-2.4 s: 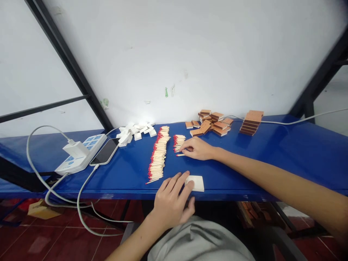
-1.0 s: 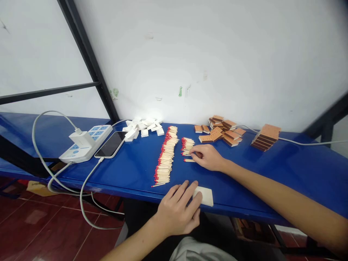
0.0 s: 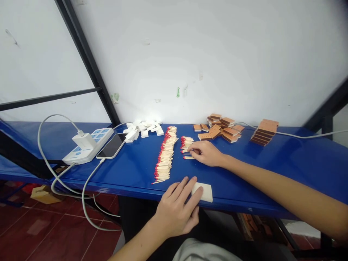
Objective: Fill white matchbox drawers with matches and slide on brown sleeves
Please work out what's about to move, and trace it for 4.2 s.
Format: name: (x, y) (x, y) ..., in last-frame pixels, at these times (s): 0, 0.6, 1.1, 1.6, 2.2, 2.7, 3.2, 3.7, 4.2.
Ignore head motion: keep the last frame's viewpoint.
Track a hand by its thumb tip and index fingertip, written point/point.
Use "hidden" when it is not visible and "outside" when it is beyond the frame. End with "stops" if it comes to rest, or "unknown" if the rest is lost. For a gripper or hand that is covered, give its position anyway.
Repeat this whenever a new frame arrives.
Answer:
right hand: (193, 152)/(188, 153) (192, 152)/(190, 155) (194, 152)/(192, 152) (192, 152)/(193, 154) (193, 154)/(195, 156) (191, 155)/(188, 156) stops

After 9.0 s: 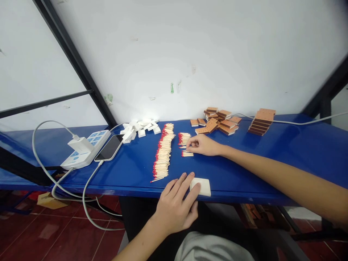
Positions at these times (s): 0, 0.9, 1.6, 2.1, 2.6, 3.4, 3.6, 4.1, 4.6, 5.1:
white matchbox drawer: (201, 186) (201, 186) (201, 186) (201, 186) (201, 186) (199, 182) (199, 182) (197, 181) (197, 180) (196, 177)
right hand: (187, 151)/(188, 151) (187, 151)/(189, 152) (188, 149)/(185, 151) (189, 150)/(188, 153) (190, 146)/(190, 149) (188, 156)/(186, 151) (189, 157)/(188, 152) (190, 158)/(190, 154) (189, 158)/(192, 158) (193, 157)/(194, 157)

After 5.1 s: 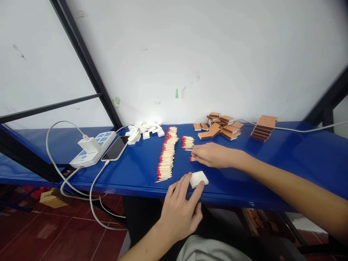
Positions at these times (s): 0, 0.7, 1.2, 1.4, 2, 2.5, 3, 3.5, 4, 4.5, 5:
small bunch of red-tipped matches: (195, 159) (199, 170) (196, 179) (196, 180) (197, 182) (199, 182) (200, 182) (199, 183) stops
a few red-tipped matches: hidden (193, 162) (193, 162) (193, 162) (193, 162) (193, 162) (195, 162) (199, 164) (199, 177) (198, 181) hidden
right hand: (196, 160)/(197, 160) (199, 173)/(201, 173) (197, 181)/(200, 184) (197, 180)/(202, 186) (200, 182)/(195, 185) (200, 181)/(197, 182) (197, 165)/(195, 165) (205, 167)/(208, 167) (202, 180)/(201, 181) (199, 181)/(199, 184) (196, 178)/(203, 182)

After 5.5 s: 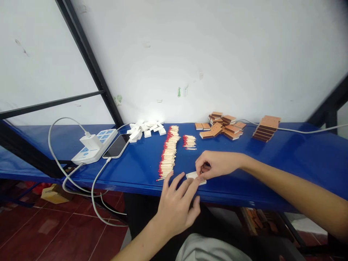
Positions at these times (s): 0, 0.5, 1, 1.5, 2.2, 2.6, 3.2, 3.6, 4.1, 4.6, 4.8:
left hand: (196, 195)/(201, 179) (186, 188)/(192, 191) (187, 190)/(197, 184) (190, 194)/(197, 184) stops
right hand: (200, 180)/(202, 181) (197, 179)/(199, 177) (196, 149)/(192, 146) (194, 149)/(194, 151) (193, 149)/(191, 149) (193, 151)/(187, 147) (193, 150)/(189, 149) (194, 149)/(189, 148) (193, 149)/(188, 146) (193, 148)/(191, 150) (194, 147)/(193, 152)

